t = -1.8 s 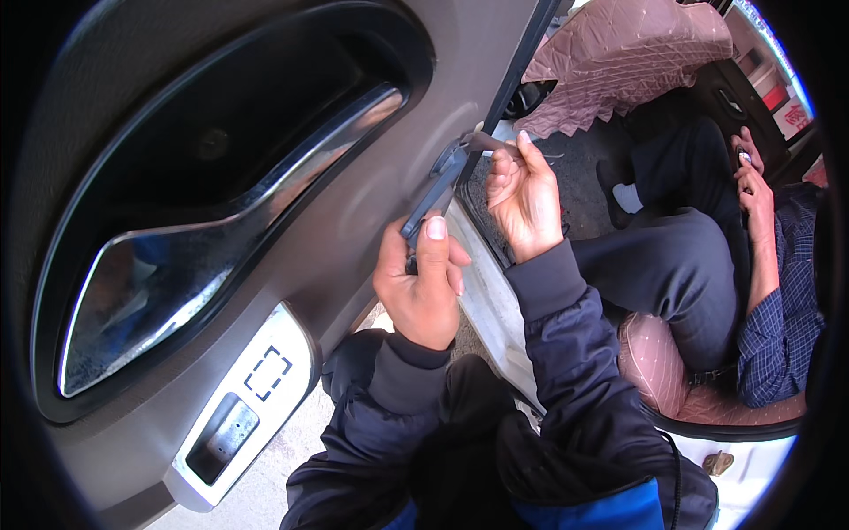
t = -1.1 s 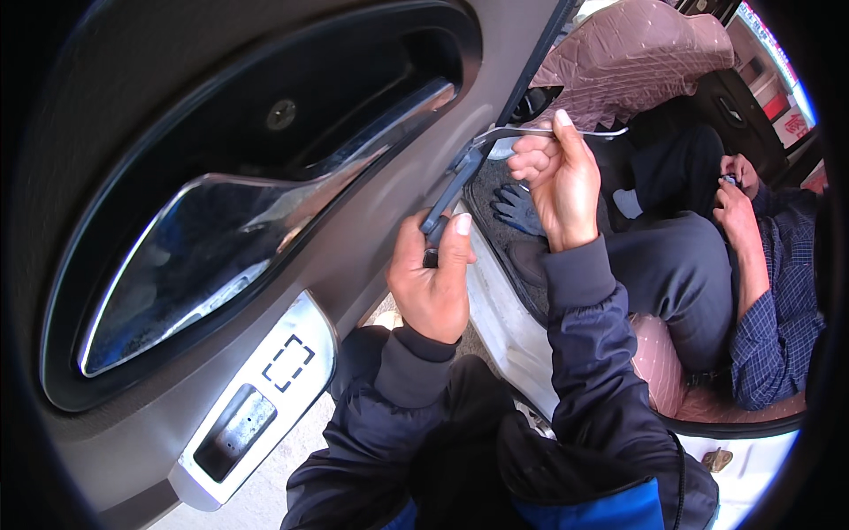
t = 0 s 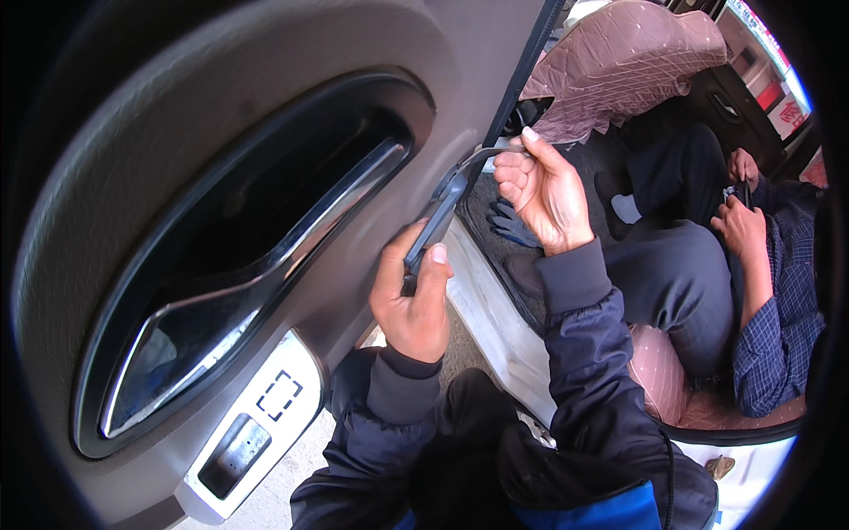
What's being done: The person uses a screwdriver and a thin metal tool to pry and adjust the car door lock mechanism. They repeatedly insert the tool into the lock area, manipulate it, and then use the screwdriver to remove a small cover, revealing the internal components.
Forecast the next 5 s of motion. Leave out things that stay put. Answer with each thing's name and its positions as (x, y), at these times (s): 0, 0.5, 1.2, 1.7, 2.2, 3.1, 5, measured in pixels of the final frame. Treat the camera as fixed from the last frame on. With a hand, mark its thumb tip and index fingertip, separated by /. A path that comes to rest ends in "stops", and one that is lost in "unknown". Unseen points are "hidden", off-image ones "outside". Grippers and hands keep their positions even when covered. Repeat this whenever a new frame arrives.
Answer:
metal trim pry tool: (511, 148) (490, 191) (579, 159) (597, 236) (580, 193) (543, 139) (564, 178)
screwdriver with black and silver handle: (409, 285) (401, 292) (404, 293) (423, 279) (442, 309) (437, 285) (434, 295)
left hand: (433, 250)/(428, 224) (428, 255)/(422, 230) (432, 257)/(423, 230) (433, 238)/(447, 202) (408, 246)/(433, 210) (409, 225)/(456, 223) (395, 237)/(459, 230)
right hand: (537, 135)/(517, 146) (528, 207)/(516, 202) (613, 166)/(596, 159) (617, 230)/(590, 217) (555, 184)/(528, 179) (491, 146)/(485, 160) (516, 172)/(505, 171)

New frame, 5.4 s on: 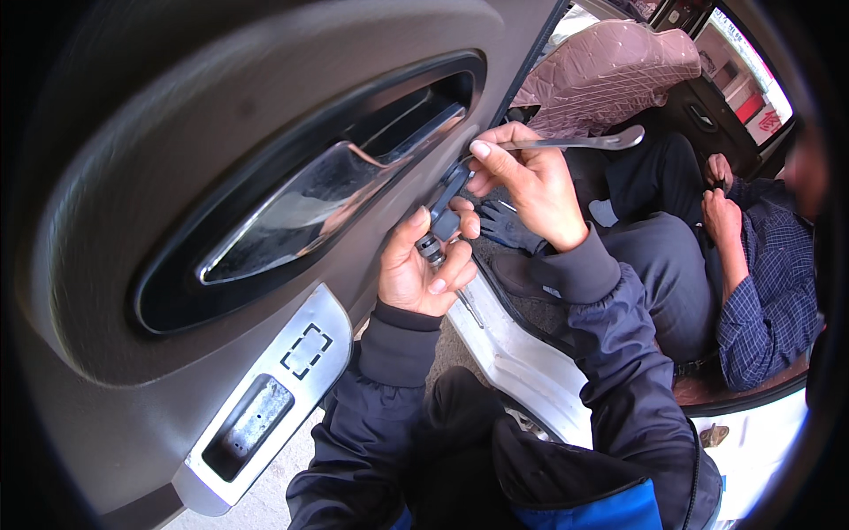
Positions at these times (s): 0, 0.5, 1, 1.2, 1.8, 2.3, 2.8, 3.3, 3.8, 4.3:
metal trim pry tool: (554, 142) (551, 129) (553, 162) (550, 208) (543, 113) (541, 130) (536, 109) (524, 103) stops
screwdriver with black and silver handle: (440, 264) (440, 263) (439, 274) (437, 283) (437, 272) (442, 268) (448, 255) (457, 257) (454, 255) (457, 263)
left hand: (412, 208)/(462, 213) (411, 206)/(461, 214) (409, 217)/(461, 220) (407, 226)/(459, 228) (406, 216)/(465, 209) (407, 200)/(470, 189) (399, 194)/(471, 178) (412, 196)/(480, 177) (402, 198)/(473, 177) (427, 189)/(464, 184)
right hand: (480, 145)/(475, 152) (475, 144)/(473, 154) (494, 148)/(487, 159) (497, 172)/(490, 173) (490, 120)/(483, 149) (496, 128)/(486, 142) (510, 107)/(502, 126) (496, 110)/(490, 124) (493, 111)/(483, 131) (505, 108)/(493, 120)

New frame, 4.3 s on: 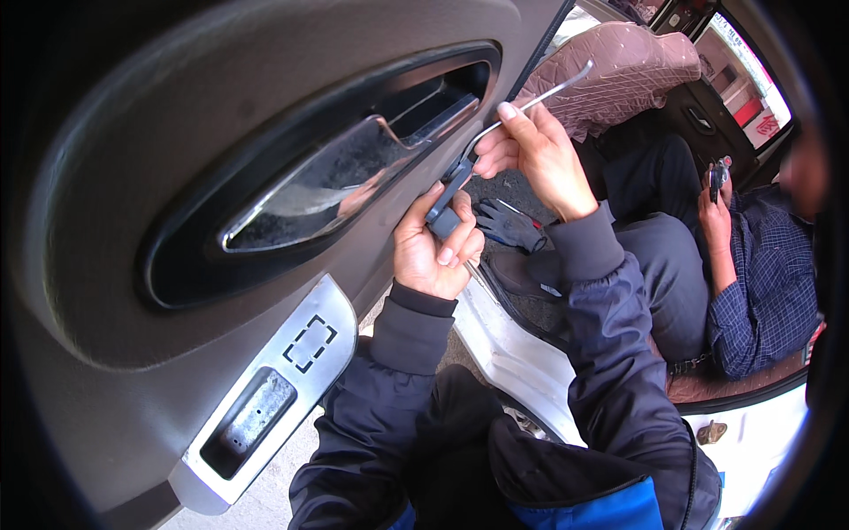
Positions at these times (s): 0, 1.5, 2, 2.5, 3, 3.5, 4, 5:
metal trim pry tool: (531, 103) (548, 144) (576, 169) (558, 159) (554, 150) (529, 102) (511, 103) (555, 176)
screwdriver with black and silver handle: (458, 258) (462, 263) (460, 263) (459, 263) (459, 262) (461, 211) (453, 194) (453, 269)
dark gray window crank handle: (448, 195) (448, 199) (447, 197) (445, 197) (445, 193) (449, 156) (443, 152) (447, 213)
left hand: (429, 184)/(466, 180) (432, 187)/(467, 193) (430, 187)/(472, 170) (428, 187)/(464, 193) (425, 181)/(458, 195) (436, 142)/(463, 168) (428, 143)/(459, 153) (421, 206)/(452, 228)
right hand: (507, 106)/(495, 118) (472, 155)/(478, 159) (539, 146)/(535, 146) (489, 149)/(479, 153) (470, 150)/(478, 151) (466, 116)/(478, 120) (461, 119)/(476, 119) (486, 178)/(495, 187)

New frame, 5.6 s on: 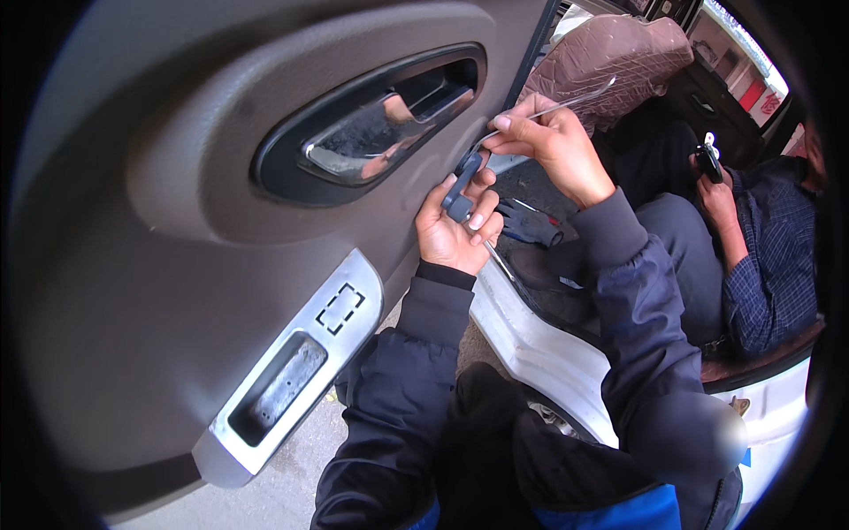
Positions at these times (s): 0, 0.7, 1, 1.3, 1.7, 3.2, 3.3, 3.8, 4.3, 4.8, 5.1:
metal trim pry tool: (549, 109) (520, 181) (582, 157) (566, 181) (529, 184) (517, 176) (520, 155) (545, 97) (549, 138) (556, 110) (550, 131)
left hand: (446, 172)/(487, 159) (450, 166)/(481, 172) (451, 163)/(484, 160) (449, 164)/(480, 176) (446, 164)/(477, 180) (449, 163)/(472, 180) (450, 162)/(475, 182) (449, 167)/(490, 156) (450, 169)/(490, 161) (451, 161)/(489, 154) (449, 155)/(488, 151)
right hand: (502, 117)/(505, 125) (492, 157)/(502, 155) (539, 147)/(540, 151) (510, 157)/(512, 160) (485, 160)/(492, 157) (483, 171)/(488, 162) (484, 160)/(493, 150) (512, 102)/(512, 112) (506, 143)/(507, 142) (520, 117)/(518, 120) (500, 137)/(505, 137)

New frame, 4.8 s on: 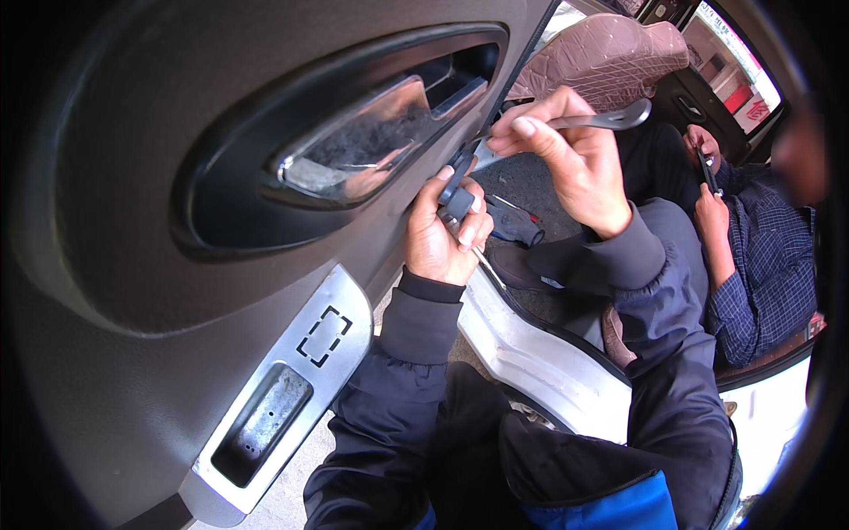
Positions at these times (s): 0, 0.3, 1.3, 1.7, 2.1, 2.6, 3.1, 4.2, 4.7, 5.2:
metal trim pry tool: (568, 122) (559, 145) (531, 215) (548, 170) (551, 155) (570, 139) (552, 177) (528, 151) (557, 125) (571, 140)
left hand: (440, 169)/(481, 160) (438, 162)/(481, 158) (439, 174)/(465, 193) (441, 168)/(472, 180) (440, 170)/(472, 173) (440, 172)/(479, 169) (441, 171)/(468, 181) (440, 170)/(469, 185) (440, 174)/(483, 163) (437, 178)/(483, 165)
right hand: (527, 127)/(522, 128) (503, 149)/(507, 148) (486, 209)/(490, 195) (494, 172)/(502, 164) (484, 160)/(490, 146) (498, 146)/(499, 137) (487, 166)/(490, 146) (477, 159)/(486, 146) (494, 133)/(495, 132) (511, 145)/(505, 136)

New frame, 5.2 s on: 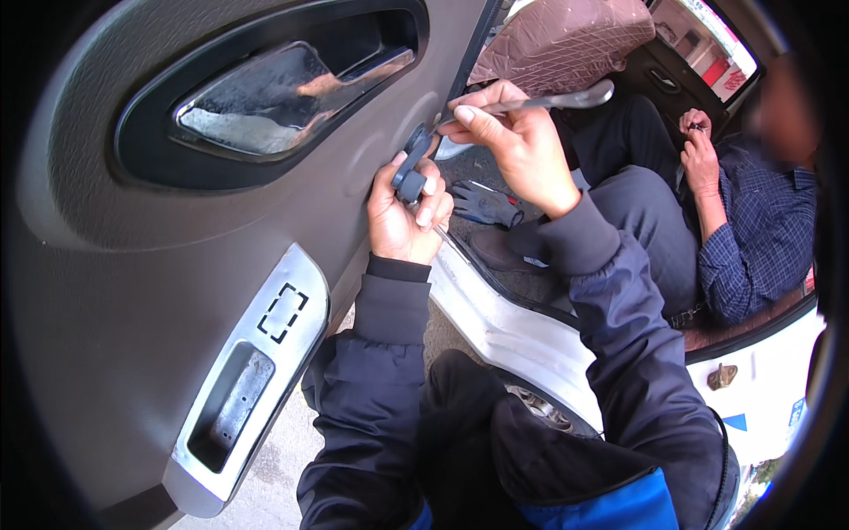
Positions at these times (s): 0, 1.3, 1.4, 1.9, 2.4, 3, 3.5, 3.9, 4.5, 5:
metal trim pry tool: (525, 103) (488, 107) (493, 95) (557, 104) (507, 113) (503, 102) (503, 100) (494, 97) (494, 96) (491, 88)
left hand: (396, 155)/(441, 139) (397, 151)/(433, 152) (398, 151)/(435, 149) (396, 152)/(441, 143) (397, 155)/(441, 148) (395, 154)/(433, 155) (395, 153)/(429, 169) (396, 154)/(426, 164) (398, 151)/(427, 159) (393, 150)/(420, 160)
right hand: (464, 114)/(460, 108) (429, 127)/(439, 119) (432, 123)/(441, 116) (506, 99)/(505, 98) (482, 111)/(469, 112) (442, 114)/(441, 113) (446, 108)/(440, 113) (444, 107)/(439, 115) (430, 118)/(433, 120) (430, 109)/(431, 115)

